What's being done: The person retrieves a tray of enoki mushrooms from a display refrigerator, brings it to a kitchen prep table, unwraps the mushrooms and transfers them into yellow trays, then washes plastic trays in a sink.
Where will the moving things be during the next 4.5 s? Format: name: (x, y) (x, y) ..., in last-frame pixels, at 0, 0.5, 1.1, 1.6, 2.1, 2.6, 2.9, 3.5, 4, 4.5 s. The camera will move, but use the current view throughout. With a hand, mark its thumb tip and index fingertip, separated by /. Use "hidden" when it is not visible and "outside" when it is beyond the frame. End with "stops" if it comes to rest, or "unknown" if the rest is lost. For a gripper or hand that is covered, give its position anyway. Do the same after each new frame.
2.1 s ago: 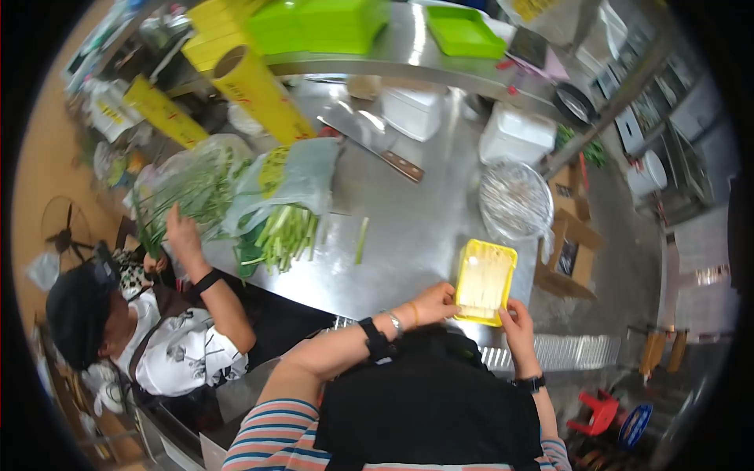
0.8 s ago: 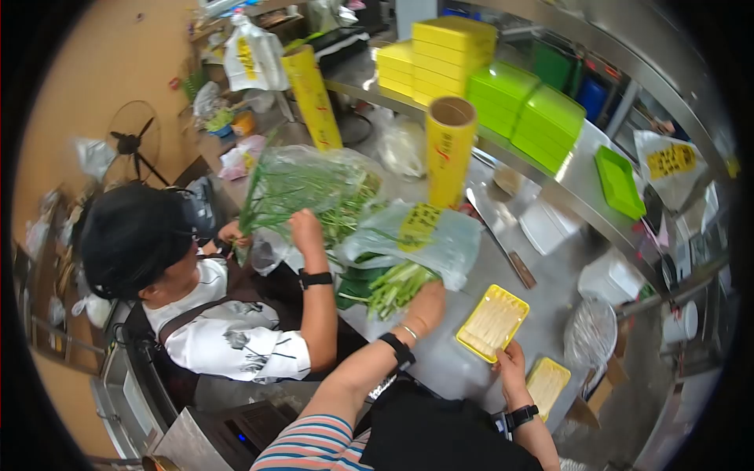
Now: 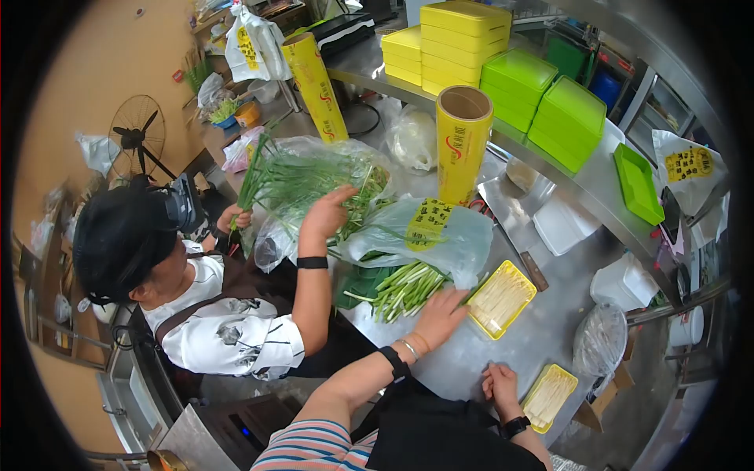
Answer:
long green scallion leaf: hidden hidden hidden (433, 348) (433, 348) (413, 346) (380, 321) hidden hidden hidden
left hand: (455, 313)/(468, 299) (434, 281)/(440, 273) (400, 256)/(406, 248) (402, 262)/(412, 250) (419, 346)/(432, 330) (422, 350)/(421, 345) (415, 325)/(418, 319) (358, 446)/(353, 436) outside outside
right hand: (491, 361)/(486, 372) (492, 361)/(487, 371) (491, 360)/(484, 371) (490, 362)/(482, 370) (539, 414)/(535, 411) (550, 422)/(547, 423) (547, 418)/(544, 420) (455, 431)/(449, 423) (374, 459)/(371, 452) outside/(368, 464)

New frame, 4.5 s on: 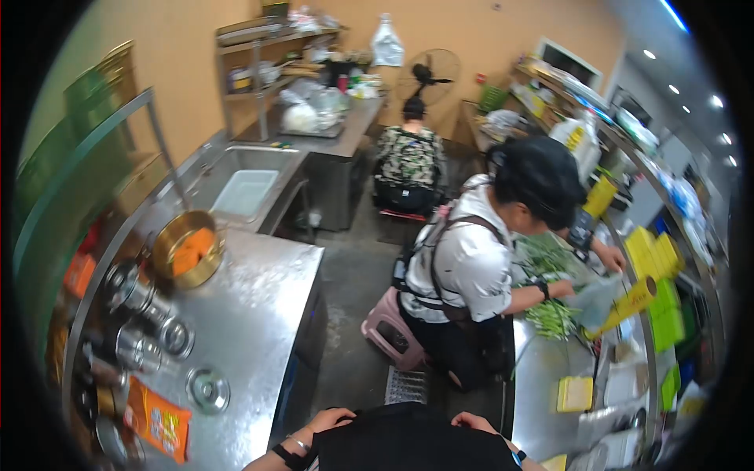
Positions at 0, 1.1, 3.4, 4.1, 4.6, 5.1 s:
stack of empty yellow trays: hidden hidden (666, 271) (555, 402) (537, 409) (548, 411)
stack of empty yellow trays: hidden hidden (655, 279) (554, 402) (533, 409) (559, 438)
left hand: (354, 419)/(355, 413) (427, 397)/(436, 398) (649, 292)/(645, 268) (552, 383)/(547, 396) (547, 388)/(535, 391) (544, 396)/(547, 385)
right hand: (450, 425)/(452, 421) (514, 469)/(520, 458) (544, 464)/(543, 463) (563, 409)/(560, 410) (546, 419)/(544, 419) (564, 449)/(570, 451)

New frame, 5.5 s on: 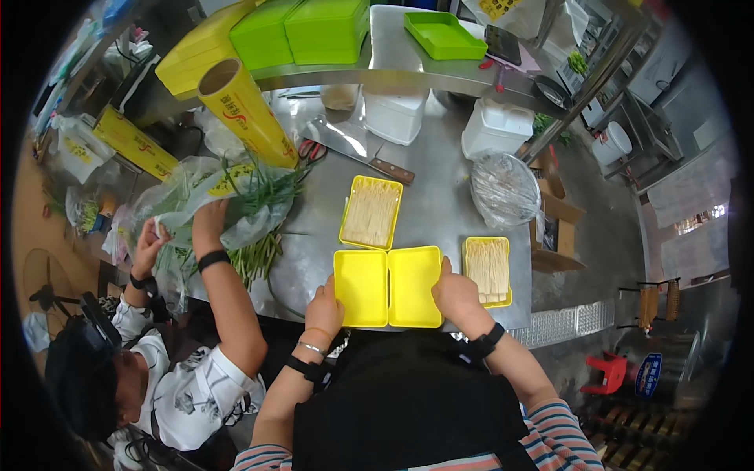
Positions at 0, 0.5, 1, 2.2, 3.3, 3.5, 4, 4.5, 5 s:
yellow plastic mushroom tray: (487, 271) (487, 271) (487, 271) (487, 271) (350, 323) (345, 363) (420, 384) (477, 395) (552, 341)
bunch of enoki mushrooms: (487, 271) (487, 271) (487, 271) (487, 271) (351, 323) (346, 363) (421, 385) (479, 397) (556, 342)
clear plastic wrap: hidden hidden hidden hidden (353, 321) (346, 361) (424, 391) (484, 402) (558, 350)
stack of empty yellow trays: (360, 288) (346, 267) stops
stack of empty yellow trays: (416, 286) (402, 267) stops
stack of empty yellow trays: hidden hidden (182, 45) (518, 286) (471, 288) (450, 271) stops
left hand: (338, 297)/(334, 271) (322, 243)/(315, 219) (211, 36)/(174, 21) (485, 296)/(497, 294) (332, 323)/(337, 302) (322, 366)/(321, 343) (402, 394)/(393, 369) (417, 420)/(414, 392) (545, 406)/(545, 394)
right hand: (442, 280)/(451, 255) (423, 270)/(437, 249) (432, 268)/(445, 254) (538, 291)/(528, 276) (496, 275)/(492, 272) (470, 260)/(473, 252) (456, 403)/(444, 370) (507, 410)/(508, 375) (579, 350)/(555, 347)

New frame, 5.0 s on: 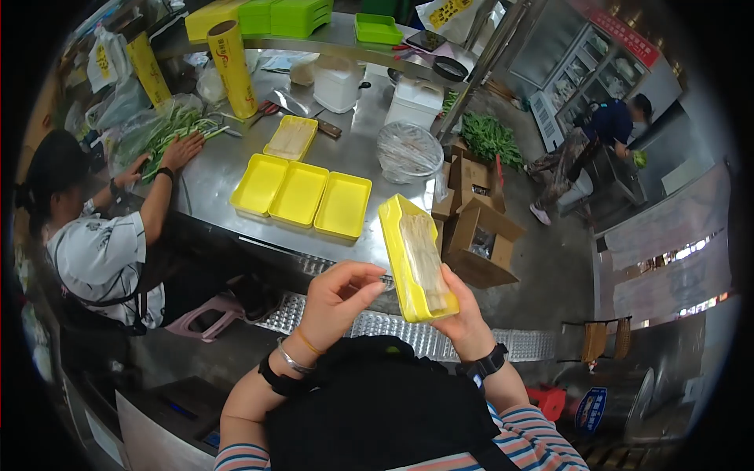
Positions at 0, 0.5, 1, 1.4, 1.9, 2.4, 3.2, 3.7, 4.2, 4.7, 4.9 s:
yellow plastic mushroom tray: (418, 259) (417, 279) (404, 311) (394, 321) (388, 320) (376, 334) (344, 345) (335, 343) (339, 357) (296, 357) (297, 355)
bunch of enoki mushrooms: (422, 259) (420, 279) (404, 309) (394, 318) (388, 318) (376, 332) (342, 346) (334, 344) (336, 360) (294, 359) (296, 357)
clear plastic wrap: (418, 259) (413, 285) (392, 314) (390, 320) (371, 322) (338, 315) (305, 328) (292, 347) (311, 378) (336, 342) (329, 363)
left hand: (377, 286)/(379, 272) (375, 295)/(371, 297) (348, 293)/(344, 285) (319, 288)/(314, 283) (319, 307)/(316, 302) (282, 284)/(284, 286) (277, 326)/(297, 327) (240, 337)/(255, 345) (290, 335)/(301, 308) (242, 366)/(228, 332) (255, 347)/(255, 317)
right hand: (444, 263)/(417, 258) (443, 285)/(423, 274) (425, 312)/(413, 291) (416, 316)/(403, 297) (407, 319)/(397, 295) (393, 328)/(377, 307) (355, 338)/(337, 310) (348, 336)/(332, 305) (334, 345)/(317, 325) (300, 349)/(285, 313) (293, 356)/(276, 327)

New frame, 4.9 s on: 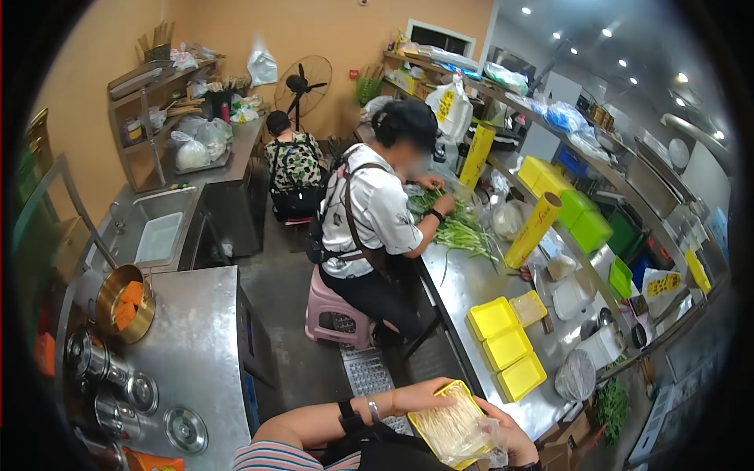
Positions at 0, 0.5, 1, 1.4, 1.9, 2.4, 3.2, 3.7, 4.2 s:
yellow plastic mushroom tray: (454, 425) (438, 396) (449, 391) (465, 407) (458, 411) (455, 417) (462, 410) (457, 412) (471, 415)
bunch of enoki mushrooms: (454, 425) (443, 395) (455, 390) (473, 407) (478, 414) (471, 417) (486, 418) (466, 420) (478, 385)
clear plastic wrap: (485, 442) (496, 445) (499, 462) (484, 465) (475, 464) (469, 466) (476, 464) (466, 466) (482, 469)
left hand: (457, 399)/(461, 386) (422, 364)/(430, 364) (436, 362)/(444, 361) (460, 393)/(464, 362) (453, 434)/(487, 398) (451, 426)/(481, 401) (466, 431)/(501, 401) (463, 431)/(479, 416) (486, 384)/(490, 370)
right hand: (480, 422)/(473, 401) (527, 435)/(512, 446) (513, 434)/(514, 418) (492, 429)/(499, 412) (484, 433)/(492, 417) (477, 436)/(487, 418) (486, 434)/(492, 417) (476, 438)/(485, 422) (495, 438)/(503, 423)

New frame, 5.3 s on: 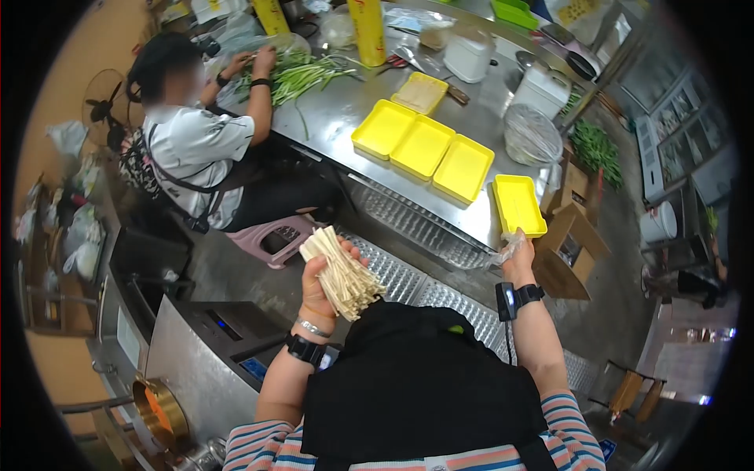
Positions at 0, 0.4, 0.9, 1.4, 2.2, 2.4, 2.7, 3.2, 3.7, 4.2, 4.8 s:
bunch of enoki mushrooms: (341, 272) (343, 265) (371, 258) (345, 261) (455, 195) (507, 197) (500, 208) (511, 197) stops
clear plastic wrap: (510, 246) (498, 295) (495, 330) (484, 326) (481, 319) (502, 321) (522, 323) (560, 228) (378, 108) hidden hidden
left hand: (321, 254)/(340, 236) (318, 251)/(340, 228) (342, 235)/(375, 221) (336, 241)/(348, 227) (471, 183)/(473, 173) (522, 186)/(519, 180) (508, 199)/(500, 185) (524, 192)/(522, 183) (381, 101)/(394, 99) (407, 89)/(406, 95) (410, 81)/(422, 93)
right hand: (520, 224)/(518, 225) (498, 263)/(490, 265) (498, 297)/(493, 295) (489, 296)/(483, 294) (488, 294)/(484, 291) (512, 297)/(509, 293) (531, 302)/(528, 300) (564, 222)/(561, 210) (461, 121)/(461, 111) (429, 99)/(432, 101) (460, 87)/(463, 87)

